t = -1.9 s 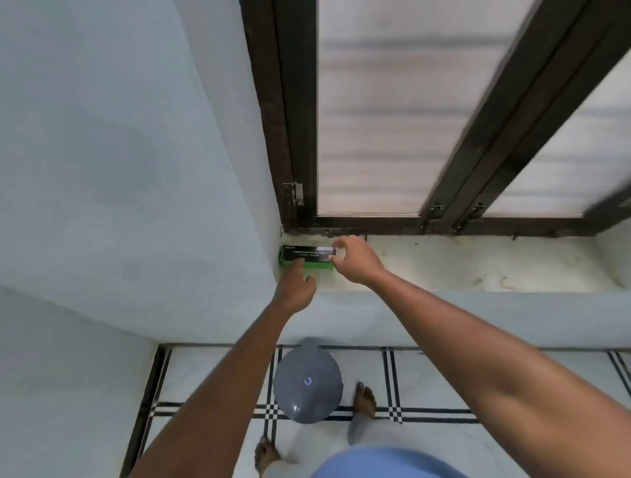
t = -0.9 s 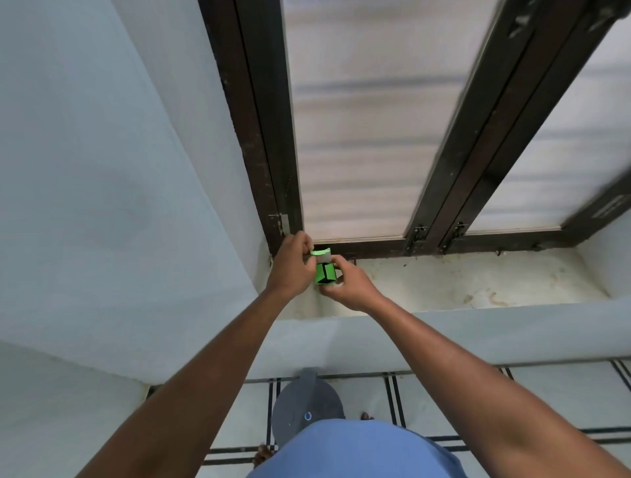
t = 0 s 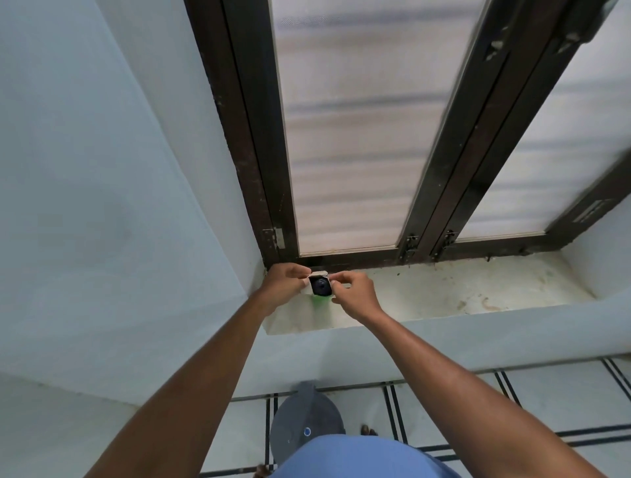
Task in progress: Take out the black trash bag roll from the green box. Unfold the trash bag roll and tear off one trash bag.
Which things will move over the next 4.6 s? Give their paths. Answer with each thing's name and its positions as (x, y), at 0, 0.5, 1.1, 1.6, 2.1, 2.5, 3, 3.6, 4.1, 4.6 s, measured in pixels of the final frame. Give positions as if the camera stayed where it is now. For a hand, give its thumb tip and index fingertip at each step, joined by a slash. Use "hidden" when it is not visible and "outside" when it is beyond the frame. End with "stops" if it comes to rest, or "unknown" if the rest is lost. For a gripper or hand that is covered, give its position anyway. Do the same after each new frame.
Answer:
green cardboard box: (319, 292) (314, 290) (325, 288) (320, 286) (310, 278) (308, 297) (316, 305) stops
black trash bag roll: (321, 286) (324, 280) (317, 277) (310, 276) (304, 225) (311, 259) (333, 271) (302, 276) (303, 262) (305, 256)
left hand: (305, 280)/(308, 274) (307, 284)/(310, 279) (324, 280)/(319, 271) (310, 282)/(303, 273) (317, 225)/(296, 217) (308, 239)/(300, 237) (329, 245)/(331, 263) (297, 252)/(312, 261) (311, 246)/(316, 248) (315, 241)/(316, 245)
right hand: (332, 282)/(327, 280) (314, 291)/(324, 271) (315, 290)/(318, 268) (306, 293)/(310, 272) (307, 297)/(316, 271) (334, 272)/(323, 276) (337, 261)/(329, 267) (331, 264)/(321, 271) (369, 236)/(359, 254) (338, 264)/(337, 267)

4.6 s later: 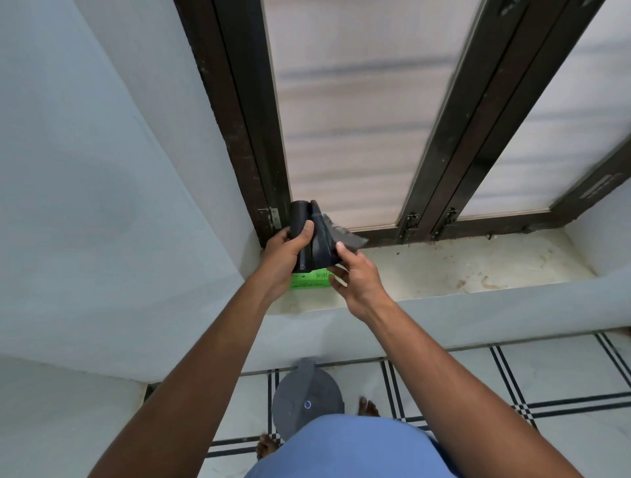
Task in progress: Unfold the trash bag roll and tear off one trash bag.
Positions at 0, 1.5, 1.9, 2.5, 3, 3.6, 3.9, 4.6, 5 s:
black trash bag roll: (302, 237) (303, 248) (298, 249) (299, 252) (297, 251) (295, 256) stops
left hand: (312, 221)/(313, 225) (315, 228)/(319, 233) (296, 223)/(313, 232) (295, 227)/(312, 233) (302, 227)/(311, 235) (289, 227)/(307, 242) (289, 229)/(304, 239) (294, 224)/(309, 236) (293, 226)/(310, 234)
right hand: (337, 244)/(335, 248) (332, 253)/(329, 264) (343, 250)/(340, 260) (332, 253)/(326, 266) (335, 258)/(335, 268) (317, 266)/(319, 276) (337, 262)/(336, 272) (333, 258)/(324, 291) (325, 217)/(322, 228)

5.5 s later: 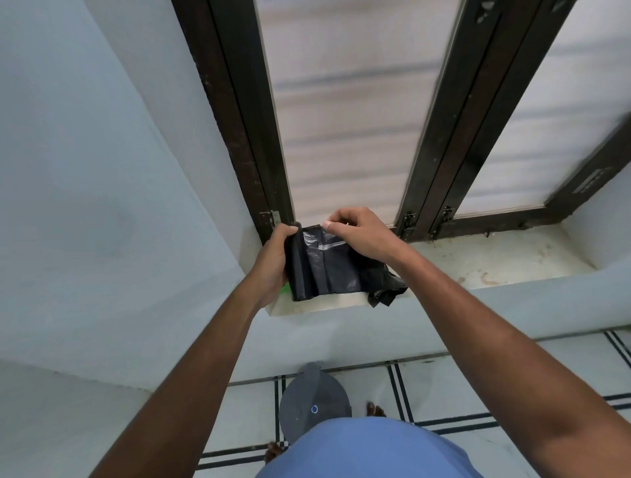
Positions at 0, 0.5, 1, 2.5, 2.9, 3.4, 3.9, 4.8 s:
black trash bag roll: (299, 264) (296, 266) (292, 265) (290, 260) (292, 259) (284, 262) (288, 265) (290, 267)
left hand: (296, 229)/(311, 238) (304, 228)/(307, 236) (307, 227)/(304, 233) (301, 230)/(301, 231) (298, 227)/(299, 232) (288, 224)/(288, 230) (306, 247)/(299, 236) (304, 251)/(298, 242)
right hand: (325, 222)/(329, 234) (317, 227)/(319, 241) (318, 228)/(316, 238) (309, 225)/(311, 240) (309, 222)/(316, 242) (306, 234)/(319, 254) (309, 239)/(318, 254) (313, 241)/(321, 260)

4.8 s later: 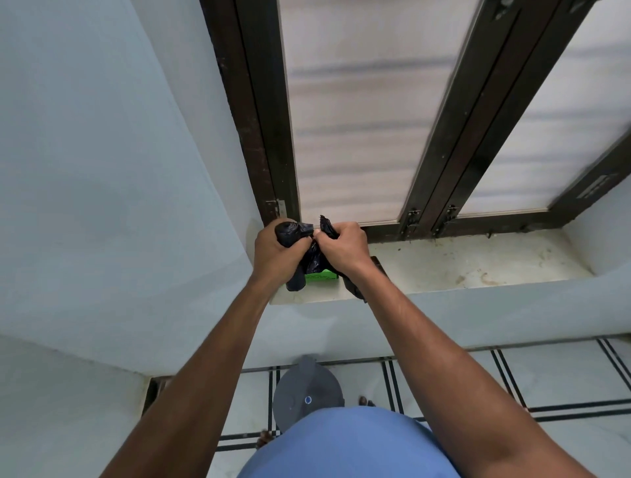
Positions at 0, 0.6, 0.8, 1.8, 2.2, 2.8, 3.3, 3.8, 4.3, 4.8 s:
black trash bag roll: (294, 255) (301, 262) (302, 261) (295, 269) (297, 269) (297, 269) (293, 268) (301, 272) stops
left hand: (309, 240)/(304, 231) (313, 237)/(313, 233) (309, 238)/(309, 235) (307, 239)/(306, 242) (313, 243)/(314, 240) (312, 243)/(312, 239) (306, 239)/(306, 238) (312, 243)/(315, 241) (308, 232)/(310, 236) (308, 237)/(301, 240)
right hand: (318, 230)/(325, 250) (316, 232)/(320, 243) (314, 230)/(319, 241) (317, 239)/(334, 259) (320, 236)/(330, 257) (316, 232)/(316, 247) (311, 232)/(310, 244) (313, 225)/(311, 245) (309, 223)/(299, 241) (306, 230)/(305, 247)

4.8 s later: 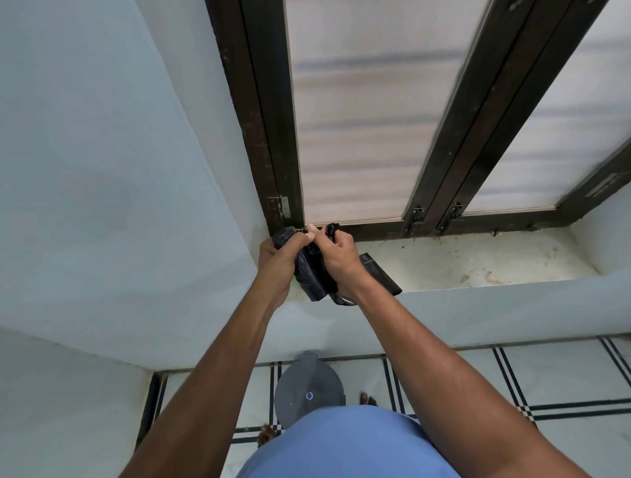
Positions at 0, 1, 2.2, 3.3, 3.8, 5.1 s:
black trash bag roll: (305, 266) (299, 265) (293, 264) (293, 261) (284, 262) (300, 261)
left hand: (312, 234)/(304, 237) (309, 236)/(308, 239) (316, 272)/(322, 254) (319, 278)/(318, 250) (311, 273)/(306, 253) (320, 246)/(315, 248)
right hand: (309, 227)/(309, 244) (334, 227)/(345, 243) (337, 271)/(342, 269) (324, 269)/(334, 266) (334, 237)/(352, 248) (339, 228)/(346, 251)

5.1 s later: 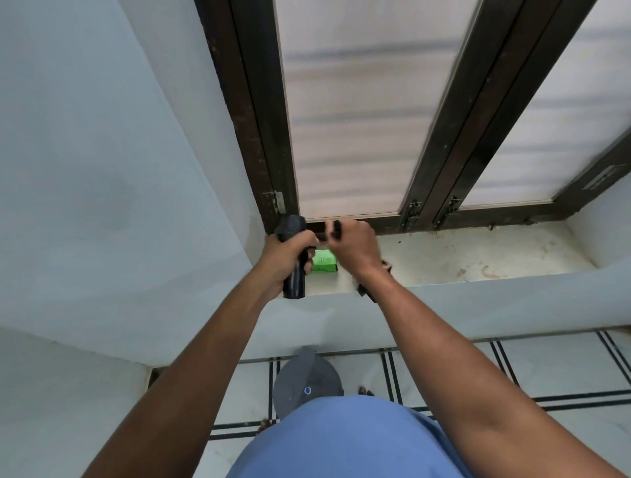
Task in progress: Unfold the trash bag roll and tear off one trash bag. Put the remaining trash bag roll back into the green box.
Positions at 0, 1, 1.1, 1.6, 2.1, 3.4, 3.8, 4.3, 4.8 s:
green cardboard box: (323, 261) (323, 261) (323, 261) (323, 261) (323, 261) (323, 261) (323, 261) (323, 261) (310, 259)
black trash bag roll: (294, 257) (309, 275) (314, 273) (339, 252) (327, 245) (332, 261) (339, 267) (325, 283) (290, 306)
single black trash bag: (367, 276) (375, 269) (381, 252) (403, 243) stops
left hand: (314, 242)/(309, 244) (332, 256)/(318, 261) (337, 254)/(322, 260) (353, 228)/(353, 237) (313, 236)/(309, 225) (306, 250)/(311, 247) (307, 264)/(309, 256) (341, 261)/(335, 247) (306, 304)/(294, 318)
right hand: (334, 223)/(341, 246) (392, 264)/(386, 252) (402, 253)/(401, 233) (339, 275)/(344, 251) (341, 260)/(348, 249) (358, 262)/(361, 261) (358, 251)/(360, 264) (347, 274)/(363, 255) (317, 259)/(317, 244)

